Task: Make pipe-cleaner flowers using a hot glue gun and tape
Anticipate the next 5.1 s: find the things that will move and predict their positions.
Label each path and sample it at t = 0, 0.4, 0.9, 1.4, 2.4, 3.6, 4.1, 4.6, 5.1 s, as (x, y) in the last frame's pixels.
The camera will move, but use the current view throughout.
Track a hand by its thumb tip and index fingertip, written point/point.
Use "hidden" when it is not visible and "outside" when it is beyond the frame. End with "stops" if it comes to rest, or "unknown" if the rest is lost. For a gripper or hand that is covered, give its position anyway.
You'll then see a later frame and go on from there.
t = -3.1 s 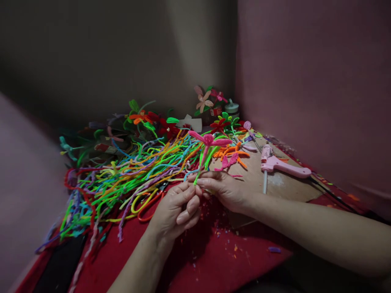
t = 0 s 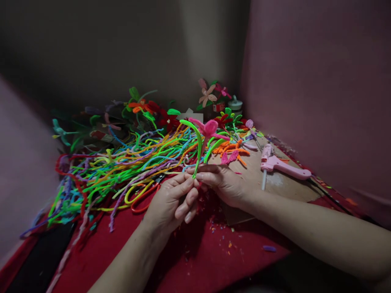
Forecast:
pink pipe-cleaner flower with green leaf: (201, 146) (206, 147) (206, 148) (204, 147) (209, 151) (205, 144) (204, 144) (208, 146) (205, 145)
left hand: (196, 178)/(197, 185) (198, 180)/(199, 189) (194, 185)/(199, 180) (197, 180)/(197, 185) (194, 186)/(198, 175) (199, 182)/(201, 190) (201, 184)/(202, 194) (195, 185)/(202, 180) (198, 182)/(200, 188)
right hand: (196, 178)/(195, 180) (198, 178)/(198, 179) (197, 178)/(196, 178) (197, 179)/(192, 178) (197, 178)/(194, 184) (196, 175)/(188, 181) (200, 178)/(198, 173) (196, 178)/(193, 176) (199, 180)/(193, 179)

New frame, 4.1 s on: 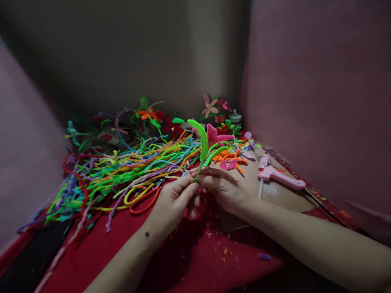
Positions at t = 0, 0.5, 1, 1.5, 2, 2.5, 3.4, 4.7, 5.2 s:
pink pipe-cleaner flower with green leaf: (205, 149) (209, 151) (205, 150) (209, 153) (205, 155) (209, 158) (210, 154) (201, 149) (203, 150)
left hand: (200, 186)/(200, 196) (194, 187)/(201, 183) (197, 183)/(199, 189) (196, 186)/(198, 185) (196, 180)/(197, 187) (193, 190)/(198, 181) (196, 189)/(200, 188) (197, 182)/(198, 194) (197, 182)/(199, 193)
right hand: (200, 180)/(198, 175) (196, 180)/(193, 178) (198, 182)/(193, 181) (198, 181)/(196, 179) (196, 181)/(192, 185) (196, 182)/(196, 184) (197, 180)/(192, 182) (198, 182)/(192, 179) (198, 181)/(194, 182)

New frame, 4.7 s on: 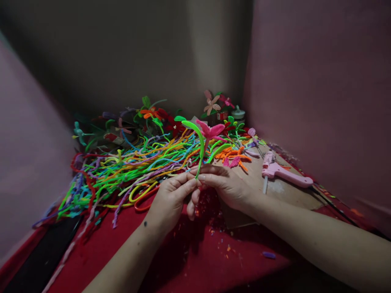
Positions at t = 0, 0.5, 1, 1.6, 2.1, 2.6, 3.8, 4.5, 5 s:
pink pipe-cleaner flower with green leaf: (203, 146) (205, 147) (206, 149) (205, 148) (209, 152) (214, 150) (202, 150) (200, 155) (192, 154)
left hand: (199, 180)/(200, 191) (199, 180)/(201, 191) (199, 180)/(197, 185) (199, 177)/(197, 183) (201, 180)/(200, 189) (202, 179)/(202, 188) (198, 175)/(194, 171) (201, 179)/(199, 187) (200, 175)/(195, 179)
right hand: (200, 179)/(194, 176) (200, 178)/(196, 179) (199, 178)/(198, 183) (198, 179)/(194, 177) (199, 180)/(190, 180) unknown

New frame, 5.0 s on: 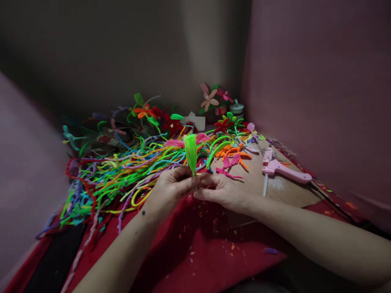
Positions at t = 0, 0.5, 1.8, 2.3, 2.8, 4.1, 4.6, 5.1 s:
pink pipe-cleaner flower with green leaf: (192, 159) (190, 172) (204, 177) (204, 175) (203, 173) (205, 174) (205, 177) (205, 177)
scissors with red and yellow handles: (144, 196) (144, 196) (154, 197) (138, 226) (193, 257) (198, 245) (180, 211) (167, 186)
left hand: (202, 181)/(197, 184) (197, 189)/(196, 197) (146, 198)/(150, 194) (139, 252)/(130, 257) outside (210, 279)/(211, 272) unknown
right hand: (194, 195)/(189, 195) (198, 209)/(201, 217) (209, 200)/(208, 209) (208, 195)/(207, 206) (208, 197)/(206, 206) (212, 204)/(214, 211) (213, 199)/(208, 208) (214, 197)/(208, 207)

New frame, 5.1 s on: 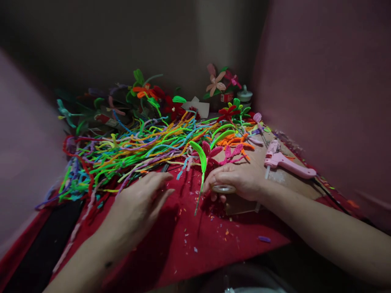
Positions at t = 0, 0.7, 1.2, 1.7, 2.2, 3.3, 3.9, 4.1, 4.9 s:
pink pipe-cleaner flower with green leaf: (205, 164) (205, 166) (206, 165) (206, 165) (208, 167) (212, 166) (217, 159) (220, 157) (214, 162)
scissors with red and yellow handles: (165, 169) (151, 188) stops
yellow tape roll with white core: (223, 188) (224, 185) (226, 188) (230, 183) (236, 178) hidden hidden hidden hidden
left hand: (171, 190)/(173, 182) (212, 187)/(211, 178) (209, 179)/(213, 185) (207, 178)/(205, 185) (221, 185)/(216, 191) (218, 199)/(209, 206) (207, 186)/(205, 196) (205, 183)/(204, 189) (214, 196)/(208, 195)
right hand: (213, 184)/(205, 194) (214, 180)/(209, 189) (214, 182)/(212, 191) (209, 178)/(206, 179) (230, 183)/(219, 179) (211, 188)/(206, 181) (213, 173)/(218, 172) (214, 173)/(216, 169) (212, 178)/(216, 178)

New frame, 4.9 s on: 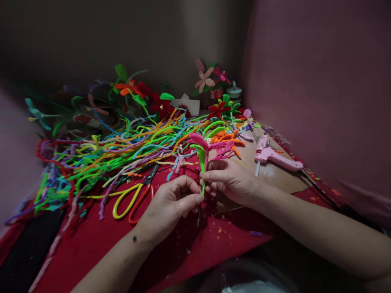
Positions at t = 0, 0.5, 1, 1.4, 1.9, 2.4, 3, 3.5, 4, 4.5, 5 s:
pink pipe-cleaner flower with green leaf: (202, 161) (199, 159) (183, 166) (175, 176) (196, 138) (210, 122) (224, 107) stops
left hand: (205, 195)/(199, 195) (197, 184)/(191, 170) (186, 181)/(182, 179) (171, 189)/(176, 179) unknown
right hand: (201, 178)/(206, 177) (198, 183)/(195, 178) (184, 191)/(181, 196) (176, 193)/(178, 198) (199, 153)/(199, 159) unknown

